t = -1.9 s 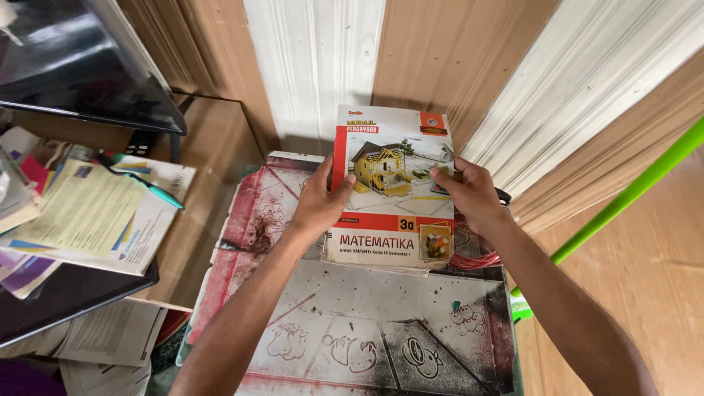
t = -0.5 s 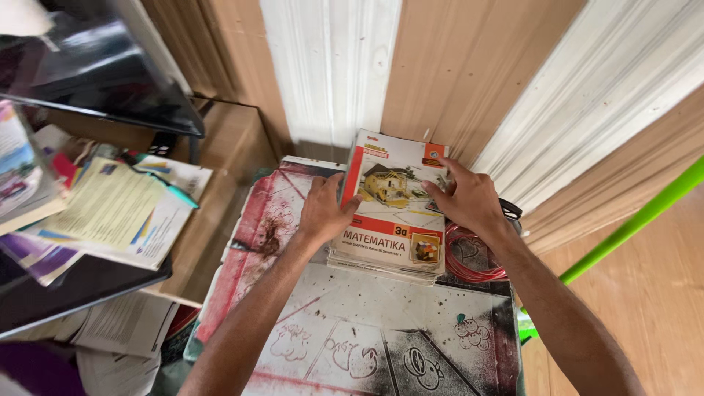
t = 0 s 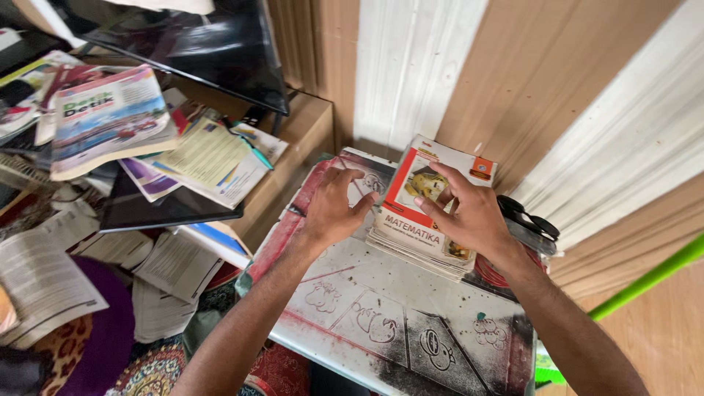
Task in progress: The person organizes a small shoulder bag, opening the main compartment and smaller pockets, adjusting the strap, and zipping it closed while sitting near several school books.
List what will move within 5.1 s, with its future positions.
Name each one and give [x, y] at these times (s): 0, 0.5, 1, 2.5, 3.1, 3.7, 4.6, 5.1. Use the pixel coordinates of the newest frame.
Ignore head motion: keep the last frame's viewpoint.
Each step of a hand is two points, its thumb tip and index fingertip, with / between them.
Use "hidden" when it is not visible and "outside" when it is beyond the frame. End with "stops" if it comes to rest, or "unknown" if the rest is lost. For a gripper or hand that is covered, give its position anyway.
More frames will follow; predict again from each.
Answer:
small olive green and black shoulder bag: [205, 327] [205, 327] [205, 327] [211, 361] [227, 355] [211, 384] outside outside
black shoulder strap with clips: hidden hidden [234, 386] [234, 386] [241, 386] outside outside outside
left hand: [375, 196]/[360, 176] [284, 240]/[275, 227] [164, 325]/[140, 314] outside outside [174, 372]/[180, 370] outside outside
right hand: [421, 204]/[434, 164] [336, 238]/[333, 188] [233, 323]/[208, 257] [213, 378]/[222, 344] [243, 383]/[233, 374] [217, 383]/[215, 376] [164, 363]/[160, 385] outside/[148, 379]

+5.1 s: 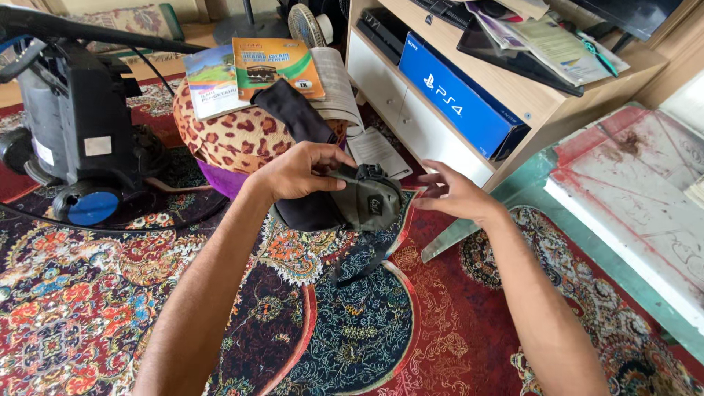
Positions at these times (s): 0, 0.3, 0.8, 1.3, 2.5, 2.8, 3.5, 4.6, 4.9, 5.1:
small olive green and black shoulder bag: [343, 202] [340, 214] [356, 198] [378, 204] [362, 234] [359, 245] [372, 253] [379, 241] [376, 251] [387, 240]
black shoulder strap with clips: [365, 267] [335, 281] [378, 287] [381, 277] [320, 260] hidden hidden [339, 298] [352, 315] [358, 319]
left hand: [343, 188]/[355, 169] [343, 196]/[349, 173] [343, 135]/[350, 136] [341, 135]/[330, 140] [389, 187]/[382, 192] [389, 197]/[384, 201] [402, 198]/[396, 204] [396, 210]/[381, 207] [391, 217]/[383, 208] [393, 232]/[378, 224]
right hand: [416, 203]/[428, 161] [384, 213]/[377, 196] [383, 185]/[382, 157] [397, 181]/[396, 183] [397, 214]/[381, 199] [397, 221]/[387, 211] [414, 192]/[418, 193] [407, 190]/[409, 192] [404, 191]/[408, 193] [417, 179]/[419, 186]

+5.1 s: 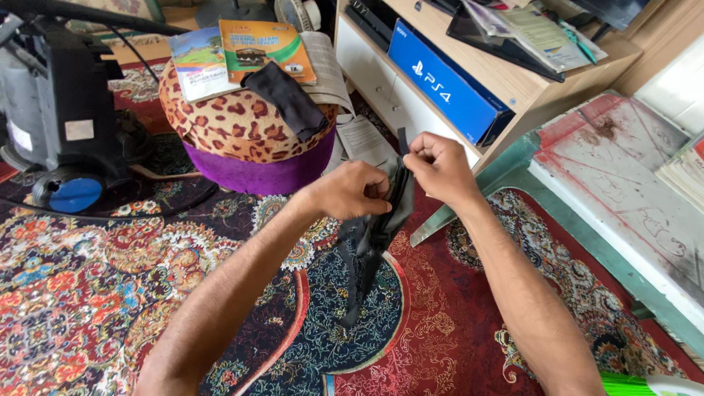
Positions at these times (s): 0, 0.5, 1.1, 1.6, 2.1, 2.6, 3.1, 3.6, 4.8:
small olive green and black shoulder bag: [380, 218] [382, 219] [394, 197] [397, 204] [401, 208] [367, 212] [367, 210] [372, 218] [398, 215]
black shoulder strap with clips: [354, 291] [350, 285] [363, 288] [379, 255] [375, 256] [370, 274] [336, 278] [439, 228] [407, 288]
left hand: [386, 209]/[371, 202] [393, 188]/[382, 188] [384, 224]/[373, 219] [404, 188]/[382, 188] [393, 189]/[378, 186] [367, 165]/[365, 173] [357, 158]/[354, 169] [362, 199]/[361, 189] [423, 141]/[426, 123]
right hand: [408, 159]/[410, 165] [398, 168]/[404, 168] [410, 149]/[411, 152] [405, 158]/[407, 156] [400, 160]/[399, 152] [410, 173]/[405, 152] [413, 173]/[408, 161] [426, 155]/[420, 149] [444, 141]/[451, 125]

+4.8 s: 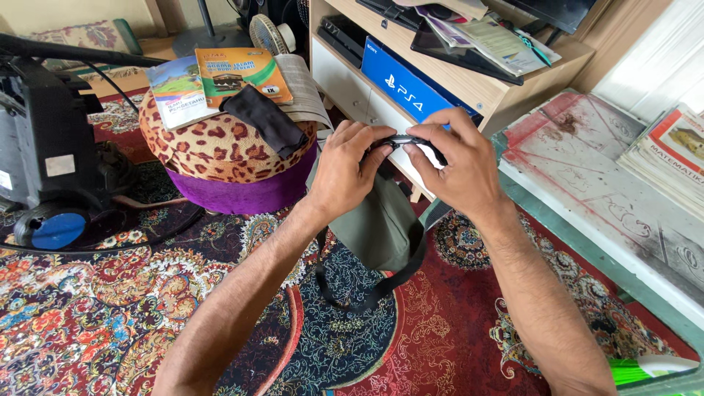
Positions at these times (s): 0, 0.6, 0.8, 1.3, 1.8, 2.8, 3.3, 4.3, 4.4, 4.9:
small olive green and black shoulder bag: [372, 220] [391, 238] [402, 221] [383, 235] [367, 228] [366, 191] [384, 185] [335, 152] [331, 152] [338, 166]
black shoulder strap with clips: [385, 288] [349, 261] [369, 282] [338, 282] [406, 275] [353, 293] [351, 294] [366, 249] [363, 247] [394, 239]
left hand: [389, 149]/[391, 132] [398, 157]/[387, 135] [395, 158]/[390, 147] [383, 168]/[381, 158] [372, 161]/[368, 153] [356, 136]/[348, 130] [368, 132]/[353, 121] [330, 122]/[329, 129] [323, 118]/[324, 125] [311, 115]/[322, 128]
right hand: [408, 148]/[412, 132] [410, 150]/[421, 144] [414, 147]/[427, 144] [401, 163]/[406, 152] [400, 149]/[404, 135] [374, 190]/[387, 153] [388, 159]/[390, 143] [367, 190]/[364, 168] [364, 195]/[368, 167] [386, 165]/[385, 155]

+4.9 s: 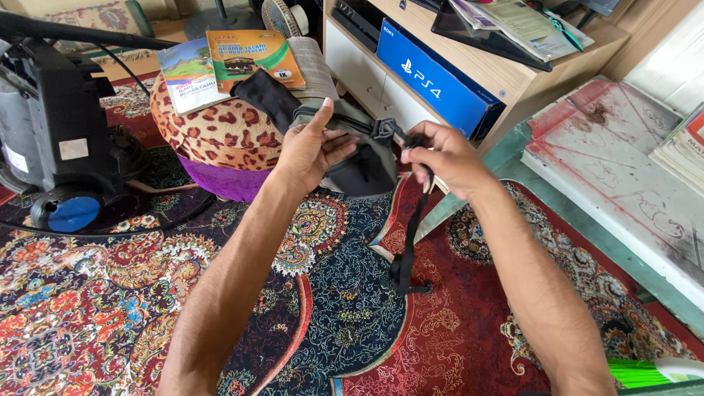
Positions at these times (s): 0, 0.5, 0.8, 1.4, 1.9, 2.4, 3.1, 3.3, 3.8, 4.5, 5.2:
small olive green and black shoulder bag: [354, 156] [416, 194] [404, 196] [382, 224] [372, 220] [365, 216] [346, 247] [363, 249] [356, 243] [343, 233] [353, 225]
black shoulder strap with clips: [411, 233] [445, 251] [444, 229] [430, 223] [430, 226] [434, 228] [436, 254] [434, 248] [428, 226] [405, 216] [405, 206]
left hand: [327, 102]/[338, 116] [373, 132]/[351, 142] [407, 152]/[394, 127] [398, 145]/[393, 134] [401, 149]/[390, 138] [390, 155]/[386, 147] [392, 197]/[393, 188] [392, 200]/[392, 192] [359, 199]/[358, 196] [347, 207]/[345, 198] [390, 127]/[383, 107]
right hand: [405, 156]/[404, 144] [415, 152]/[415, 141] [429, 150]/[420, 141] [415, 148]/[422, 131] [417, 153]/[428, 140] [415, 168]/[423, 151] [411, 209]/[410, 195] [413, 202]/[411, 186] [399, 155]/[397, 149] [413, 130]/[399, 127] [405, 142]/[412, 112]

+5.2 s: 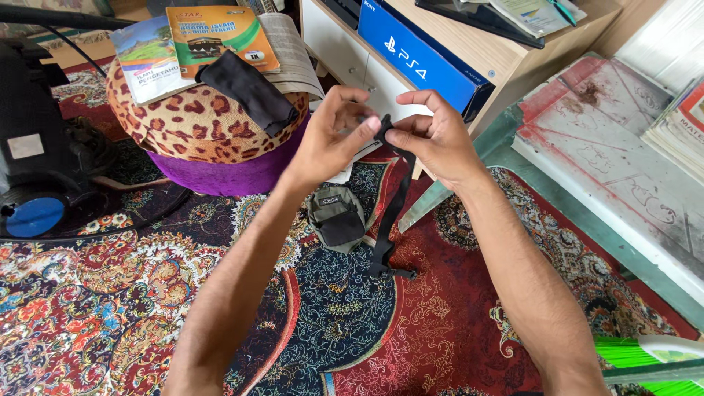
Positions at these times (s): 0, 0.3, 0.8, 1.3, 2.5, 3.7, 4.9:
black shoulder strap with clips: [394, 207] [400, 213] [406, 127] [422, 140] [392, 255] [394, 160] [405, 167]
left hand: [376, 122]/[367, 98] [378, 157]/[384, 134] [347, 157]/[352, 144] [392, 164]/[401, 137] [420, 207]/[421, 124] [394, 127]/[384, 104] [410, 198]/[401, 111]
right hand: [392, 136]/[399, 102] [386, 148]/[388, 106] [432, 125]/[424, 131] [425, 116]/[404, 119] [393, 162]/[393, 162] [388, 141]/[389, 143] [401, 159]/[408, 165]

